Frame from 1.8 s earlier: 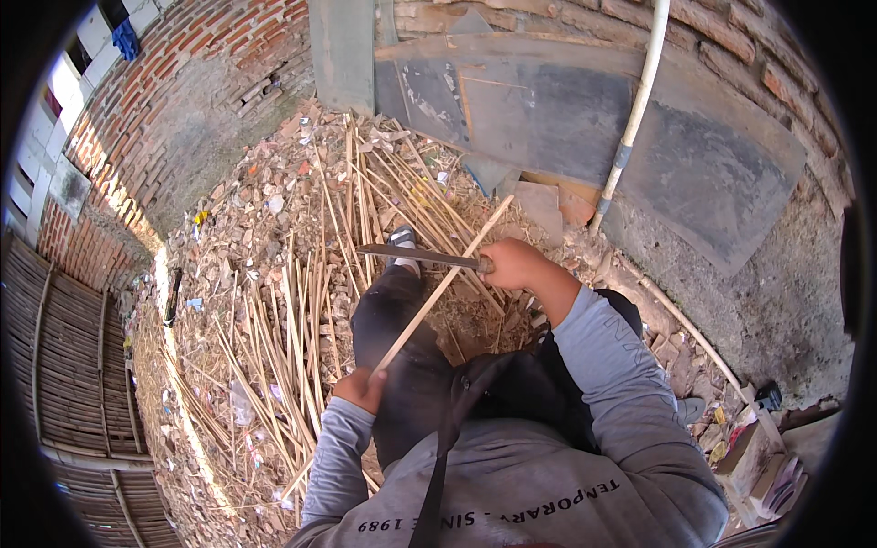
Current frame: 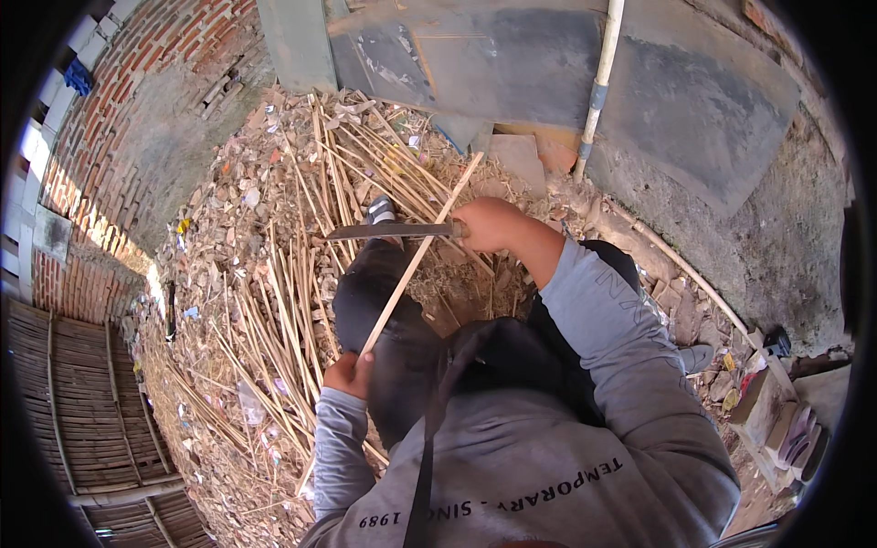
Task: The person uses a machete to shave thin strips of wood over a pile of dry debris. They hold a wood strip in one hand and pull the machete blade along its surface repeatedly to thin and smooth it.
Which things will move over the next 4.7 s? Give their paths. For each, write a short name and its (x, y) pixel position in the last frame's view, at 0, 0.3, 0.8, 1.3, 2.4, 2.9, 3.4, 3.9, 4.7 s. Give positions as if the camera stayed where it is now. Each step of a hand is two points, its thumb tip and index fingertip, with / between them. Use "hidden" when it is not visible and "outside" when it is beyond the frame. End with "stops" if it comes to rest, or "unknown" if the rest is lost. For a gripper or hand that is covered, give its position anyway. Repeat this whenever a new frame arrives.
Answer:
machete: (399, 230) (400, 228) (390, 232) (411, 197) (402, 210) (400, 220) (410, 192) (404, 201) (391, 246)
right hand: (469, 243)/(463, 228) (469, 240)/(461, 224) (447, 246)/(447, 226) (463, 231)/(459, 211) (458, 236)/(465, 221) (460, 239)/(465, 228) (465, 227)/(472, 214) (461, 231)/(462, 216) (459, 248)/(458, 233)

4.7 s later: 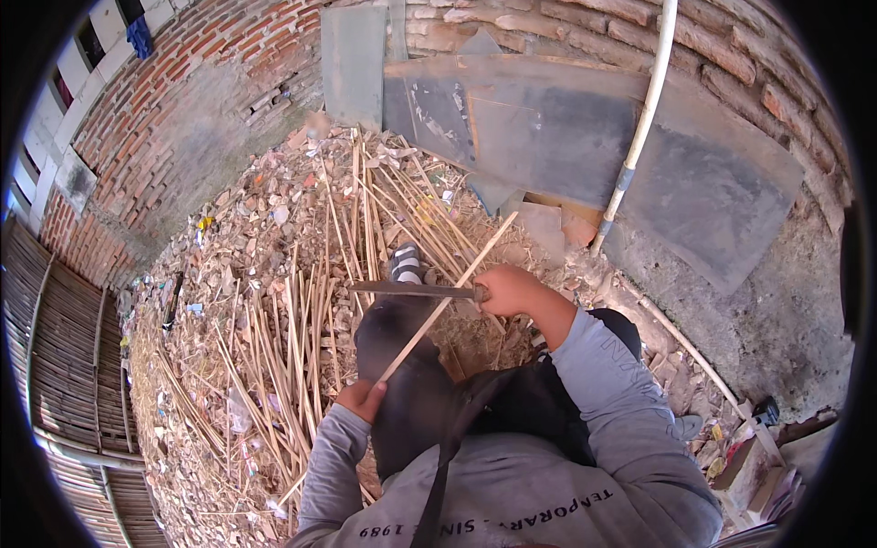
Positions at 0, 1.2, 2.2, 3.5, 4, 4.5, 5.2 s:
machete: (419, 290) (455, 223) (413, 309) (407, 291) (455, 209) (471, 201) (476, 266)
thin pale wood strip: (418, 336) (414, 331) (412, 334) (409, 334) (373, 337) hidden hidden
left hand: (382, 384)/(373, 398) (378, 385)/(374, 396) (379, 385)/(368, 400) (378, 387)/(370, 399) (339, 401)/(339, 416) (254, 405)/(246, 403) (393, 314)/(390, 323)
right hand: (482, 303)/(482, 288) (492, 269)/(500, 260) (481, 313)/(477, 302) (481, 305)/(477, 292) (504, 256)/(510, 240) (515, 254)/(520, 240) (507, 293)/(517, 276)

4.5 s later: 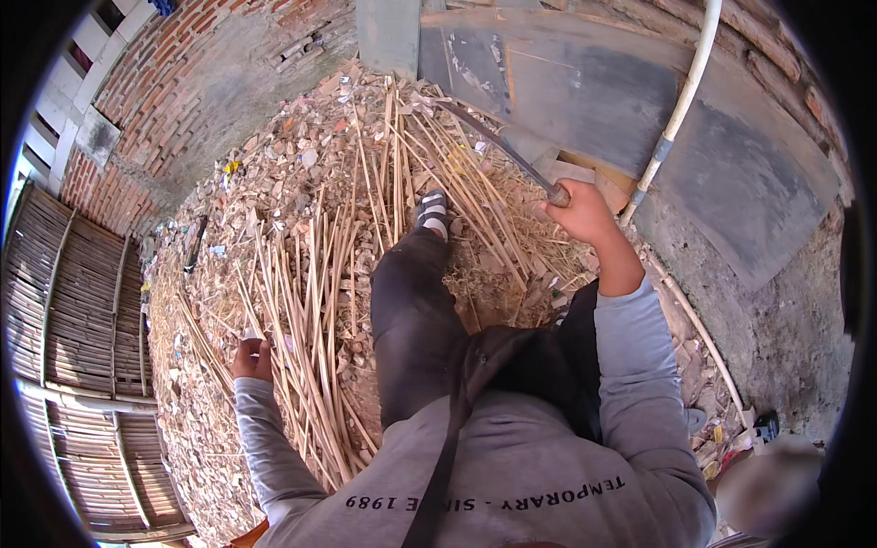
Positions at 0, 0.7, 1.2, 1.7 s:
machete: (504, 148) (505, 217) (492, 240) (493, 254)
left hand: (266, 343)/(258, 341) (414, 256)/(410, 265) (421, 264)/(413, 272) (422, 262)/(415, 271)
right hand: (545, 207)/(551, 194) (533, 249)/(544, 233) (512, 268)/(525, 263) (508, 279)/(522, 271)

